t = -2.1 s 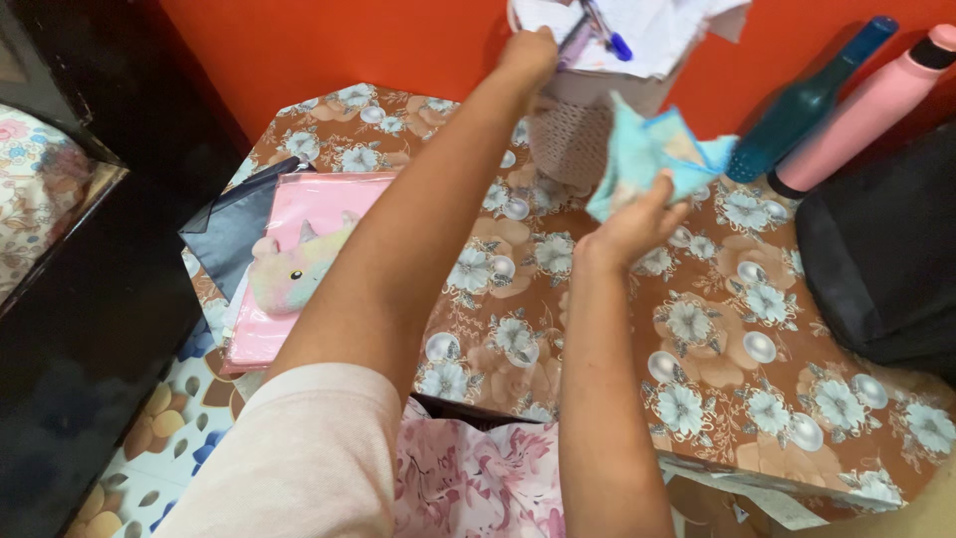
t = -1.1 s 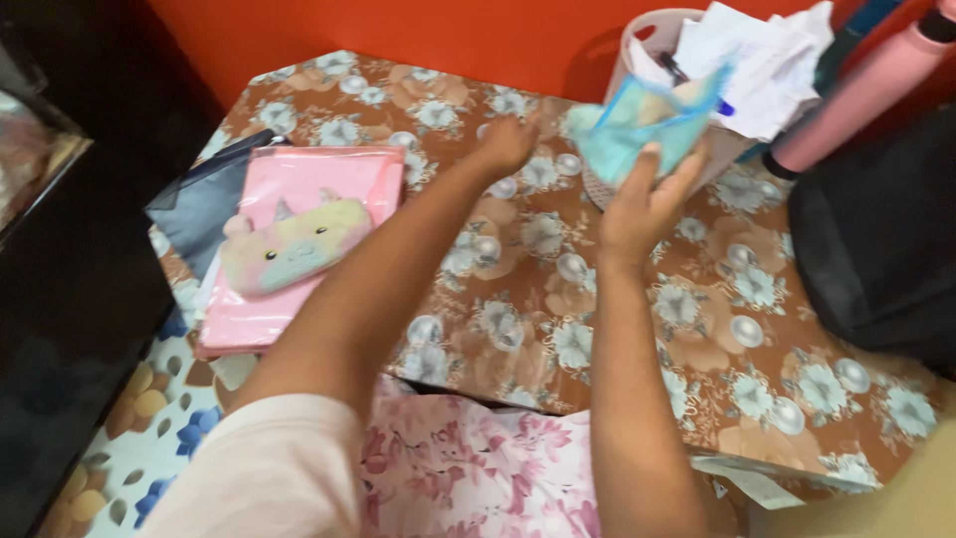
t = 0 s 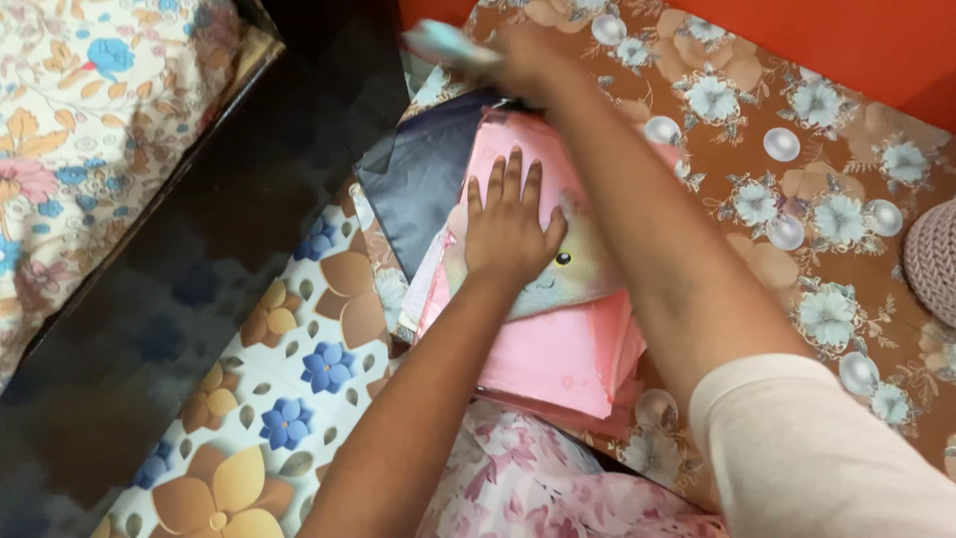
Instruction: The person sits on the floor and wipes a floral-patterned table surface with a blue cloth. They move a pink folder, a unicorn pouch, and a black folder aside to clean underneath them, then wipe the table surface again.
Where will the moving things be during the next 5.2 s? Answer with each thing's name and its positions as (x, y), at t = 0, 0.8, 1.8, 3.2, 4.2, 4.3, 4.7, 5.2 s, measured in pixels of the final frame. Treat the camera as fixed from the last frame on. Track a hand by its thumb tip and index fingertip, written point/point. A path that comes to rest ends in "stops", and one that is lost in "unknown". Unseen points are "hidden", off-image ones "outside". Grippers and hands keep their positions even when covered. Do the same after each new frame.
blue cloth: (453, 48) (717, 242) (723, 325) (805, 335) (535, 236) (589, 260) (690, 377) (588, 329)
pink plastic folder: (545, 284) (545, 284) (545, 284) (839, 370) (790, 338) stops
plush unicorn pouch: (545, 262) (545, 262) (545, 262) (863, 408) (799, 375) stops
black folder: (418, 172) (418, 172) (418, 172) (726, 246) (684, 212) stops
white clipboard with notes: (426, 284) (426, 284) (426, 284) (701, 346) hidden hidden hidden hidden
stack of printed white papers: (668, 301) (668, 301) (668, 301) (668, 301) (668, 301) (668, 301) (539, 263) (633, 142)
left hand: (557, 215)/(531, 164) (552, 209)/(528, 160) (513, 194)/(430, 173) (474, 259)/(412, 221) (462, 269)/(394, 230) (465, 266)/(395, 231) (501, 277)/(475, 256) (625, 242)/(619, 182)
right hand: (486, 81)/(486, 73) (719, 292)/(681, 246) (721, 355)/(728, 332) (795, 376)/(831, 331) (568, 225)/(556, 201) (619, 259)/(606, 237) (734, 380)/(717, 344) (546, 351)/(564, 316)

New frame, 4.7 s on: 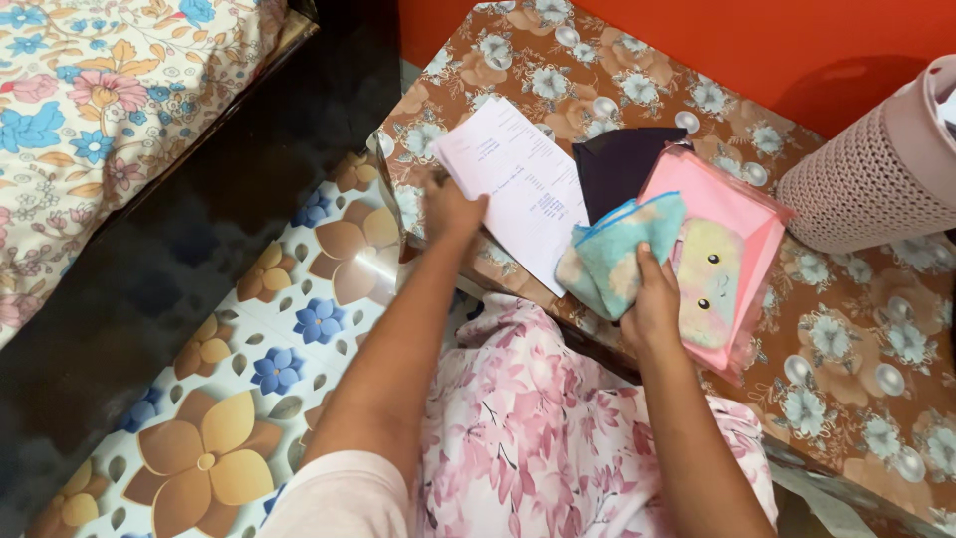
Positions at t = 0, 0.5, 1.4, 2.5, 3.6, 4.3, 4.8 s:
pink perforated basket with papers: (878, 167) (878, 167) (878, 167) (923, 155) (955, 125) outside outside
blue cloth: (620, 254) (540, 224) (446, 188) (905, 265) (940, 246) (668, 97) (620, 52)
stack of printed white papers: (515, 187) (587, 99) (532, 174) stops
left hand: (485, 202)/(464, 189) (578, 173)/(574, 130) (519, 165)/(506, 141) (926, 245)/outside (832, 217)/(860, 141) (637, 103)/(627, 28) (579, 56)/outside
right hand: (647, 246)/(638, 232) (517, 259)/(531, 237) (405, 238)/(389, 209) outside/(921, 204) outside (733, 24)/(705, 43) outside

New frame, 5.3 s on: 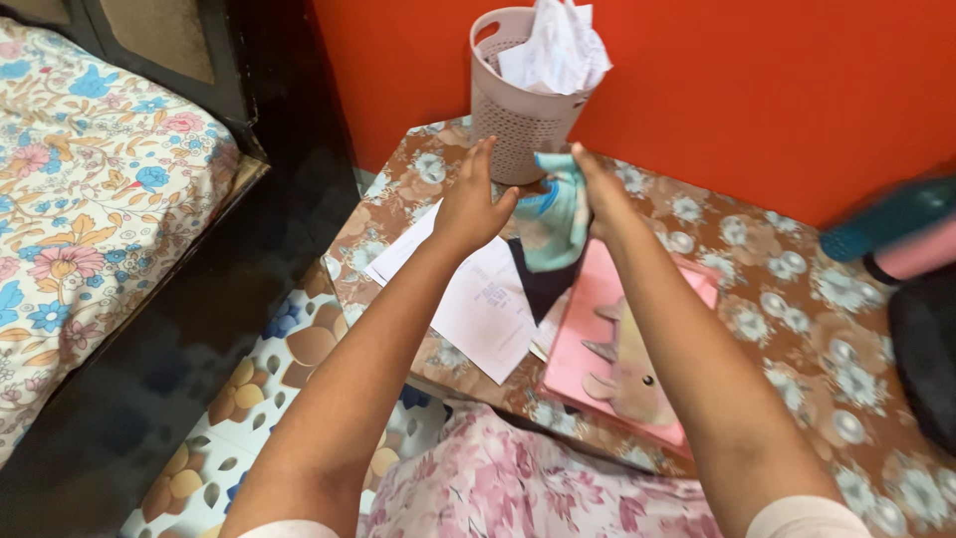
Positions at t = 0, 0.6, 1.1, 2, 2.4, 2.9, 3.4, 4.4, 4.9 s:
blue cloth: (550, 217) (688, 337) (770, 353) (578, 280) (578, 280) (522, 266) (474, 268) stops
pink plastic folder: (627, 344) (627, 344) (627, 344) (627, 344) (627, 344) (640, 326) (645, 327) (653, 313) (697, 321)
plush unicorn pouch: (638, 366) (638, 366) (638, 366) (625, 346) (602, 328) (549, 293) (517, 294) stops
left hand: (515, 191)/(488, 133) (644, 290)/(621, 209) (674, 330)/(656, 262) (572, 283)/(547, 255) (608, 332)/(598, 293) (558, 295)/(564, 275) (601, 333)/(583, 312) (606, 320)/(566, 292) (634, 317)/(598, 277)
right hand: (578, 146)/(556, 163) (703, 299)/(707, 288) (802, 313)/(782, 304) (622, 361)/(656, 331) (646, 354)/(662, 329) (673, 375)/(708, 349) (675, 376)/(692, 345) (687, 352)/(715, 311) (750, 358)/(781, 317)

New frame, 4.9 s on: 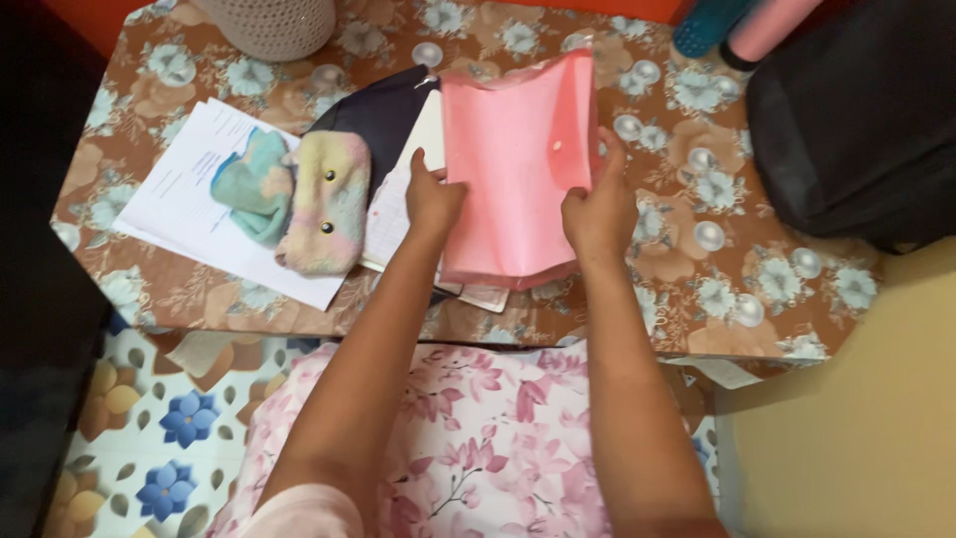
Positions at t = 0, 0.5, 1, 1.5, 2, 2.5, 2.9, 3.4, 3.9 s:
pink plastic folder: (515, 172) (669, 147) (687, 156) stops
white clipboard with notes: (403, 194) (403, 194) (403, 194) (449, 195) (457, 212) (476, 124) (436, 81) (497, 157) (533, 132)
left hand: (466, 187)/(417, 151) (628, 175)/(599, 148) (610, 186)/(608, 152) (424, 219)/(375, 185) (424, 230)/(373, 209) (414, 186)/(426, 167) (406, 149)/(460, 126) (372, 170)/(400, 165) (508, 176)/(516, 167)
right hand: (586, 196)/(610, 136) (644, 176)/(692, 135) (643, 172)/(688, 139) (547, 221)/(551, 226) (506, 243)/(530, 252) (646, 122)/(592, 103) (574, 148)/(565, 114) (674, 130)/(635, 110) (598, 167)/(601, 158)

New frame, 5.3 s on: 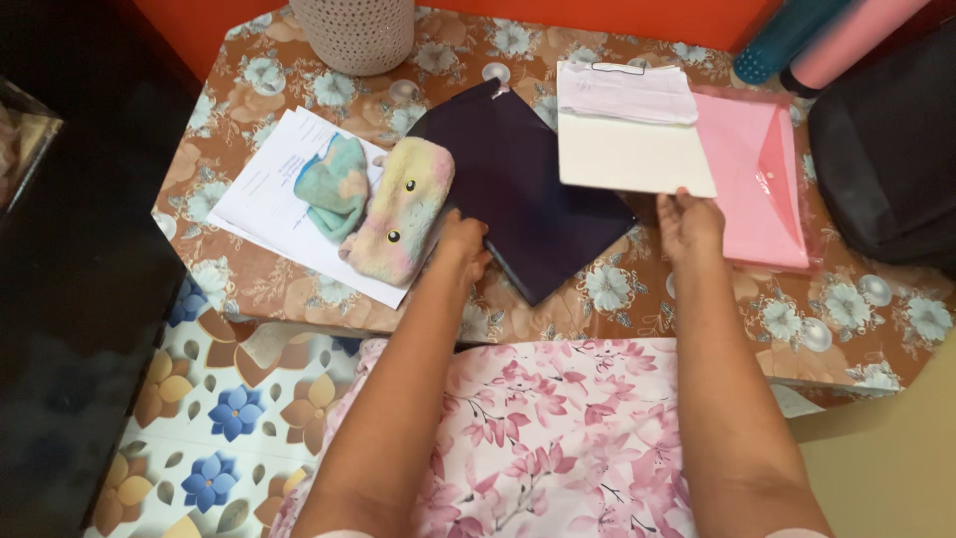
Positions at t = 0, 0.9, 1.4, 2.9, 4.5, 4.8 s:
pink perforated basket with papers: (354, 33) (354, 33) (354, 33) (354, 33) hidden (304, 30)
black folder: (523, 191) (524, 169) (553, 169) (525, 100) (511, 98) (511, 98)
left hand: (484, 227)/(470, 206) (512, 180)/(498, 136) (491, 174)/(471, 127) (546, 187)/(529, 145) unknown
right hand: (683, 189)/(684, 179) (619, 189)/(616, 202) (637, 194)/(629, 184) (582, 190)/(611, 148) (372, 11)/outside (451, 170)/(461, 120)

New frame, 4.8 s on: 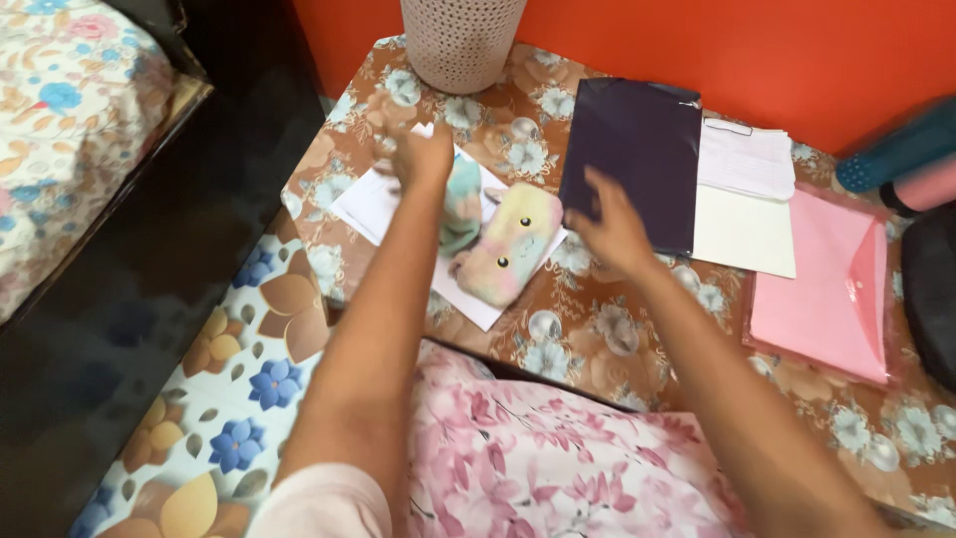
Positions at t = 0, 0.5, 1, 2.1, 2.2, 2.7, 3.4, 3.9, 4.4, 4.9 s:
blue cloth: (462, 202) (464, 187) (527, 240) (574, 310) (574, 310) (574, 310) (574, 310) (574, 310) (574, 310) hidden
plush unicorn pouch: (509, 244) (509, 244) (580, 246) (744, 329) (744, 329) (744, 329) (744, 329) (744, 329) (744, 329) hidden
stack of printed white papers: (441, 239) (441, 239) (441, 239) (480, 219) (477, 219) (477, 221) (486, 206) (497, 191) (684, 259) (668, 224)
left hand: (445, 116)/(384, 119) (474, 221)/(430, 200) (522, 258)/(521, 247) (426, 205)/(398, 227) (424, 202)/(401, 218) (419, 216)/(390, 225) (444, 210)/(426, 210) (465, 203)/(448, 194) (544, 191)/(553, 189) (526, 151)/(521, 130)
right hand: (571, 218)/(589, 174) (532, 272)/(522, 245) (587, 249)/(582, 245) (546, 266)/(542, 247) (547, 268)/(542, 245) (549, 270)/(543, 244) (546, 268)/(540, 243) (548, 264)/(541, 240) (718, 187)/(639, 197) (669, 211)/(659, 198)

